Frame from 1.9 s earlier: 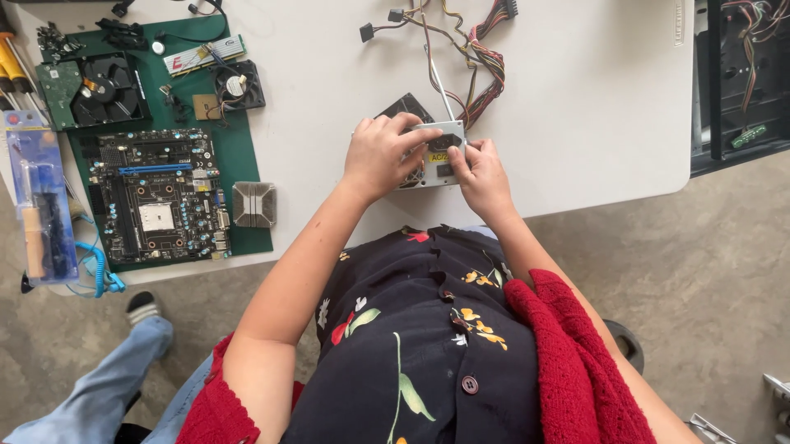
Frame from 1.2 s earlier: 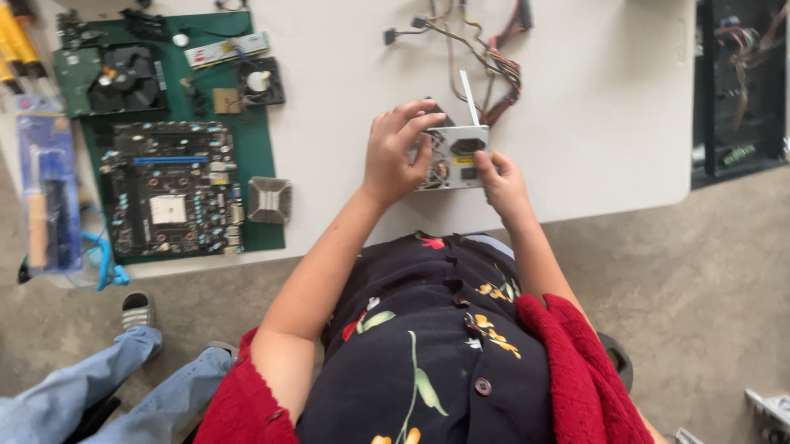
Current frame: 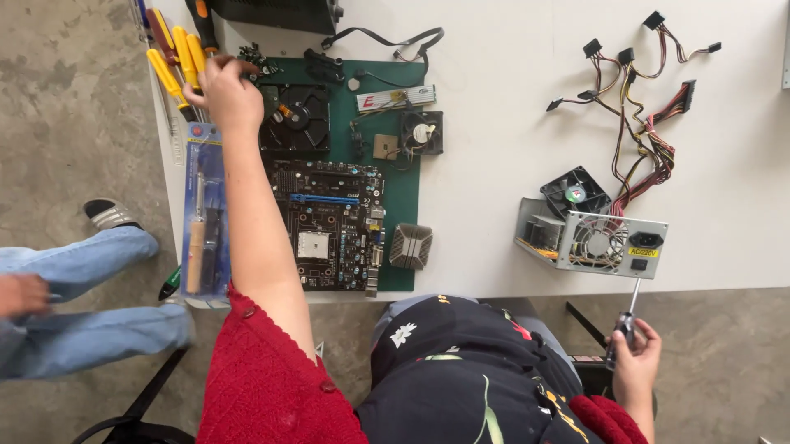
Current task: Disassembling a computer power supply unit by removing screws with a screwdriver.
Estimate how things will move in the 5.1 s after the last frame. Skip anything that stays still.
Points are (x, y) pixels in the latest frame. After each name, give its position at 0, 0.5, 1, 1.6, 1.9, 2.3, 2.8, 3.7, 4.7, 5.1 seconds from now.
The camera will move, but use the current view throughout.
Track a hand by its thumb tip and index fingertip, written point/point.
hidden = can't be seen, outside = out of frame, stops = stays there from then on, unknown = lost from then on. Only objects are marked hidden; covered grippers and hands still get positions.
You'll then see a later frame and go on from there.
open metal power supply unit with cables: (592, 241) (592, 241) (592, 241) (592, 241) (592, 241) (592, 241) (611, 239) stops
screwdriver with clear and dark handle: (628, 318) (601, 315) (597, 310) (627, 307) (727, 316) outside outside outside outside outside
left hand: (240, 83)/(261, 74) (225, 75)/(246, 59) (268, 41)/(262, 43) (270, 64)/(262, 61) (385, 162)/(381, 156) (539, 245)/(545, 247) (630, 236)/(635, 239) (646, 242)/(649, 243) (635, 243)/(649, 236) (634, 244)/(644, 240)
right hand: (616, 335)/(635, 323) (588, 316)/(606, 309) (578, 312)/(598, 304) (600, 324)/(629, 321) (679, 336)/(720, 344) outside outside outside outside outside

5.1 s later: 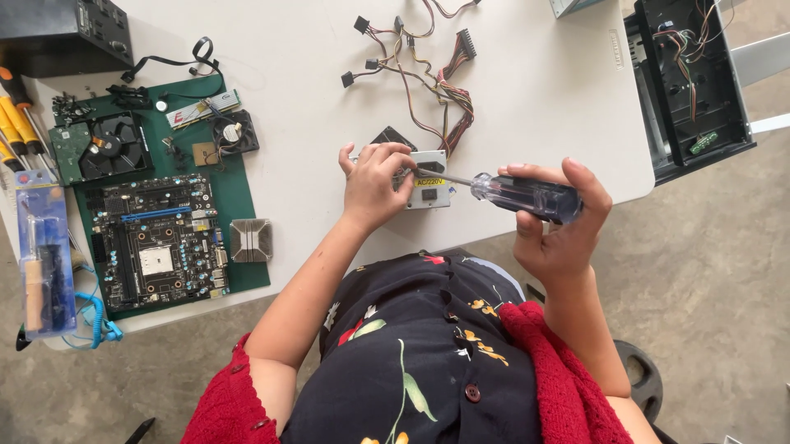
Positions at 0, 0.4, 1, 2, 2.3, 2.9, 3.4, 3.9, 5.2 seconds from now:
open metal power supply unit with cables: (413, 180) (412, 181) (413, 180) (413, 180) (414, 181) (413, 180) (414, 181) (413, 181) (394, 202)
screwdriver with clear and dark handle: (496, 190) (490, 185) (463, 159) (438, 163) (443, 159) (443, 154) (446, 152) (438, 135) (447, 143)
left hand: (409, 176)/(412, 169) (410, 176)/(412, 168) (410, 176)/(412, 168) (409, 178)/(412, 170) (411, 178)/(415, 169) (413, 177)/(416, 167) (413, 177)/(416, 166) (412, 178)/(413, 167) (467, 164)/(450, 109)
right hand: (514, 220)/(568, 163) (508, 213)/(555, 156) (459, 169)/(485, 120) (444, 173)/(431, 151) (425, 152)/(477, 107) (468, 153)/(474, 115) (439, 132)/(517, 106) (471, 162)/(461, 94) (417, 129)/(521, 122)

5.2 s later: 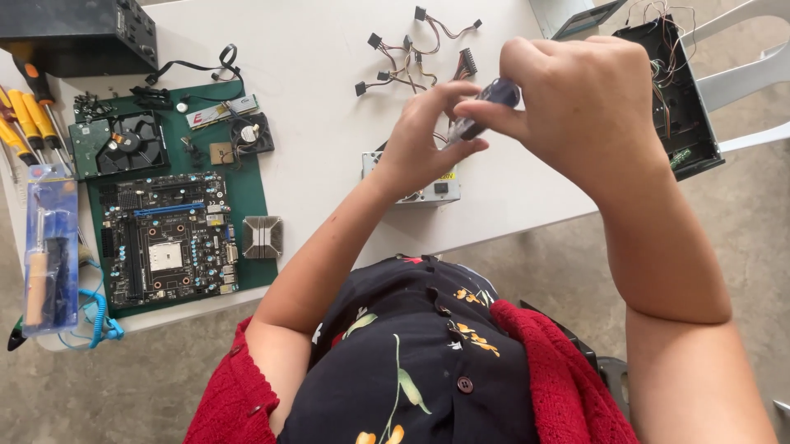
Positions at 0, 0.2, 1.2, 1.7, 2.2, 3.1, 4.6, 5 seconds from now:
left hand: (488, 145)/(475, 93) (465, 134)/(464, 102) (470, 151)/(464, 105) (432, 210)/(428, 148) stops
right hand: (451, 105)/(544, 95) (475, 126)/(472, 82) (466, 98)/(495, 55) (461, 95)/(543, 96) (454, 106)/(510, 93) (460, 117)/(459, 81) (471, 136)/(463, 88) (464, 106)/(509, 102)

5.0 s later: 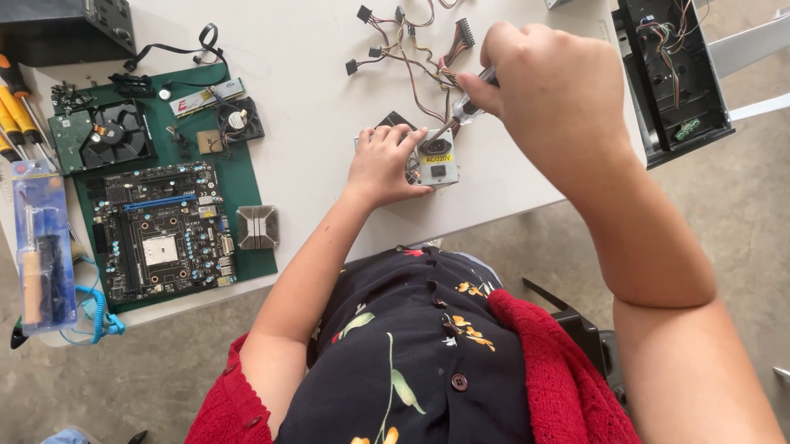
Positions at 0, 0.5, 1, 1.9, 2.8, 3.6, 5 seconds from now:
open metal power supply unit with cables: (422, 159) (423, 161) (422, 163) (412, 182) (400, 176) stops
screwdriver with clear and dark handle: (468, 106) (471, 110) (483, 139) (536, 144) (492, 159) stops
black cooling fan with green sticker: (394, 121) (394, 121) (394, 121) (394, 121) (394, 121) (395, 151) (394, 188)
left hand: (430, 193)/(424, 131) (430, 195)/(426, 131) (429, 197)/(425, 134) (429, 233)/(433, 156) (402, 221)/(413, 199) (377, 209)/(373, 185) (373, 195)/(377, 198)
right hand: (461, 79)/(509, 74) (483, 90)/(477, 87) (459, 128)/(466, 129) (516, 146)/(530, 124) (468, 196)/(454, 181) (415, 185)/(424, 163) (410, 227)/(405, 203)

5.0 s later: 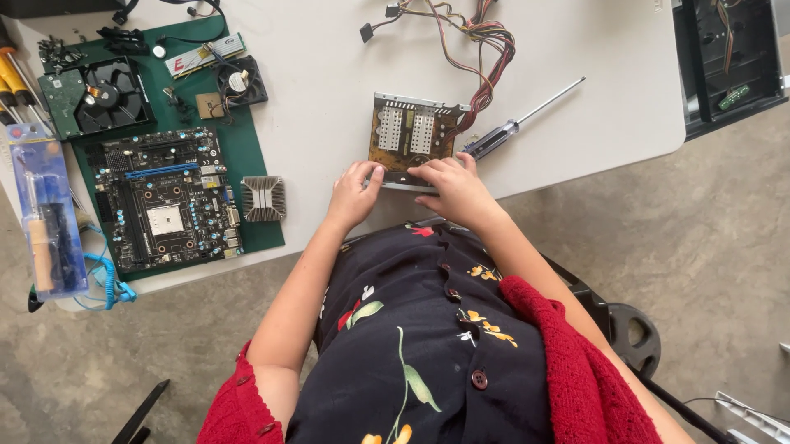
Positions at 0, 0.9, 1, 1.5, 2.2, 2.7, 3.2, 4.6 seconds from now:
black cooling fan with green sticker: (401, 176) (398, 181) (396, 182) (398, 192) (405, 179) (409, 172) (409, 155) (413, 157)
left hand: (381, 166)/(385, 169) (362, 160)/(378, 170) (364, 161)/(379, 169) (374, 156)/(381, 178) (363, 123)/(387, 163) (362, 115)/(393, 154) (363, 97)/(391, 140) (366, 97)/(394, 136)
right hand: (419, 202)/(414, 176) (418, 194)/(405, 172) (417, 195)/(407, 172) (429, 184)/(416, 171) (434, 150)/(421, 145) (432, 141)/(418, 139) (426, 124)/(419, 115) (423, 122)/(417, 120)

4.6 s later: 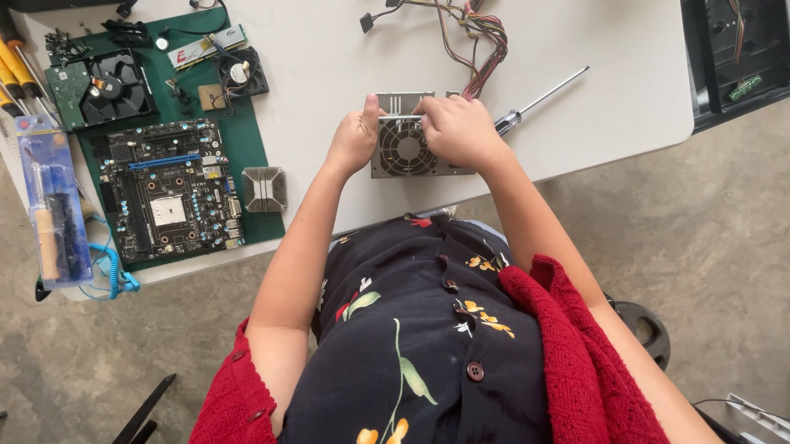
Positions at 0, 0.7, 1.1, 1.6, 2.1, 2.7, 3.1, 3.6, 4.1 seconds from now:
black cooling fan with green sticker: (407, 147) (408, 140) (407, 137) (407, 135) (407, 136) (406, 143) (411, 140) (429, 152) (424, 154)
left hand: (367, 94)/(396, 132) (380, 122)/(375, 130) (373, 126)/(381, 135) (376, 119)/(385, 137) (378, 126)/(383, 140) (306, 138)/(309, 134) (133, 126)/(137, 121) (90, 62)/(84, 57) (71, 61)/(66, 58)
right hand: (425, 118)/(419, 116) (427, 111)/(423, 113) (426, 103)/(423, 107) (430, 105)/(420, 103) (429, 105)/(421, 105) (425, 114)/(417, 107) (431, 112)/(419, 111) (449, 124)/(436, 124) (443, 125)/(433, 124)

